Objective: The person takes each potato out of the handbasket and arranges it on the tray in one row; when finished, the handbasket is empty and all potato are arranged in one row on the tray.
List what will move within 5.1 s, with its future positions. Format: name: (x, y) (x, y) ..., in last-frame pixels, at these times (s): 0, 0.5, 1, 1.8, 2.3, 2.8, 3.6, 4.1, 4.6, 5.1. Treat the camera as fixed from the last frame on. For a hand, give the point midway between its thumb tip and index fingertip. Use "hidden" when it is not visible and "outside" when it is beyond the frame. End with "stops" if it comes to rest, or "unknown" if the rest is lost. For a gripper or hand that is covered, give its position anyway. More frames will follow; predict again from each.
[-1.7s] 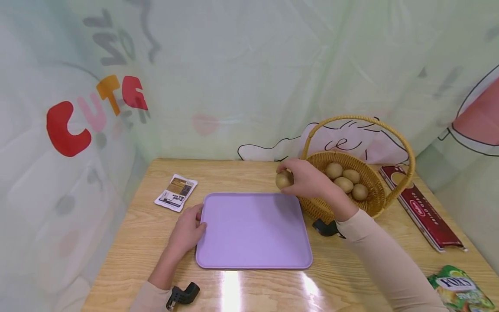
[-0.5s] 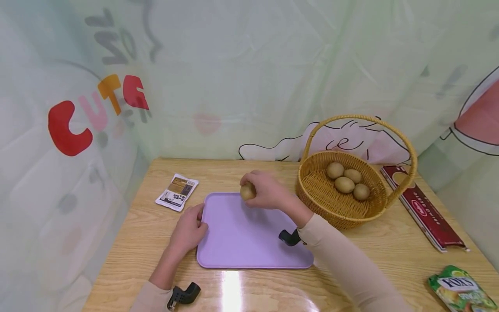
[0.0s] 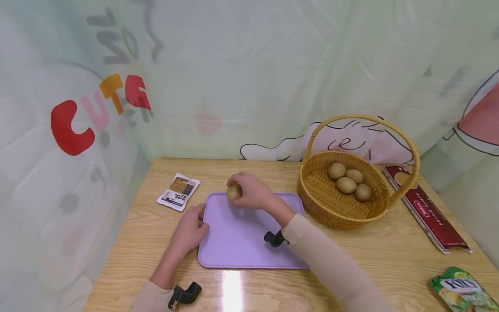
brown potato: (234, 192) (221, 200) stops
right hand: (241, 194) (230, 201) (226, 202) (261, 188) (294, 165) (318, 155) (336, 158) (343, 168) (338, 172) (336, 167)

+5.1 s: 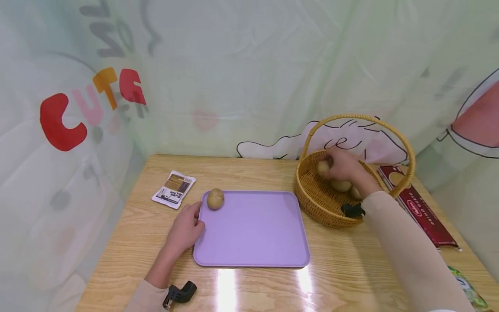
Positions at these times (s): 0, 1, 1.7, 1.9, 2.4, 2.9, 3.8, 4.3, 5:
brown potato: (324, 168) (290, 173) (260, 184) (253, 188) (239, 198) stops
right hand: (333, 166) (299, 173) (269, 186) (262, 190) (247, 198) (246, 199) (260, 186) (282, 172) (317, 163)

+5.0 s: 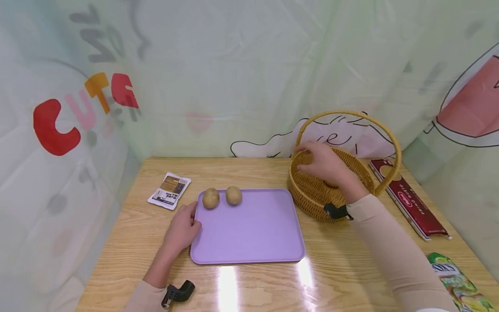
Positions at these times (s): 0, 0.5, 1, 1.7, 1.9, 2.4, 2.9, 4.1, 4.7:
brown potato: (332, 179) (332, 179) (332, 179) (331, 181) (331, 181) (329, 177) (322, 170) (284, 179) (261, 193)
right hand: (308, 160) (332, 159) (339, 169) (340, 180) (340, 181) (338, 176) (333, 170) (295, 180) (271, 192)

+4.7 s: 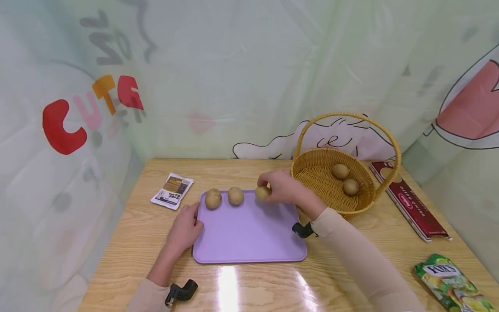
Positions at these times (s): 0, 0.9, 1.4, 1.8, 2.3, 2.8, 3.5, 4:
brown potato: (263, 193) (255, 195) stops
right hand: (273, 193) (269, 189) (296, 172) (319, 163) (334, 160) (348, 170) (340, 171) (338, 173)

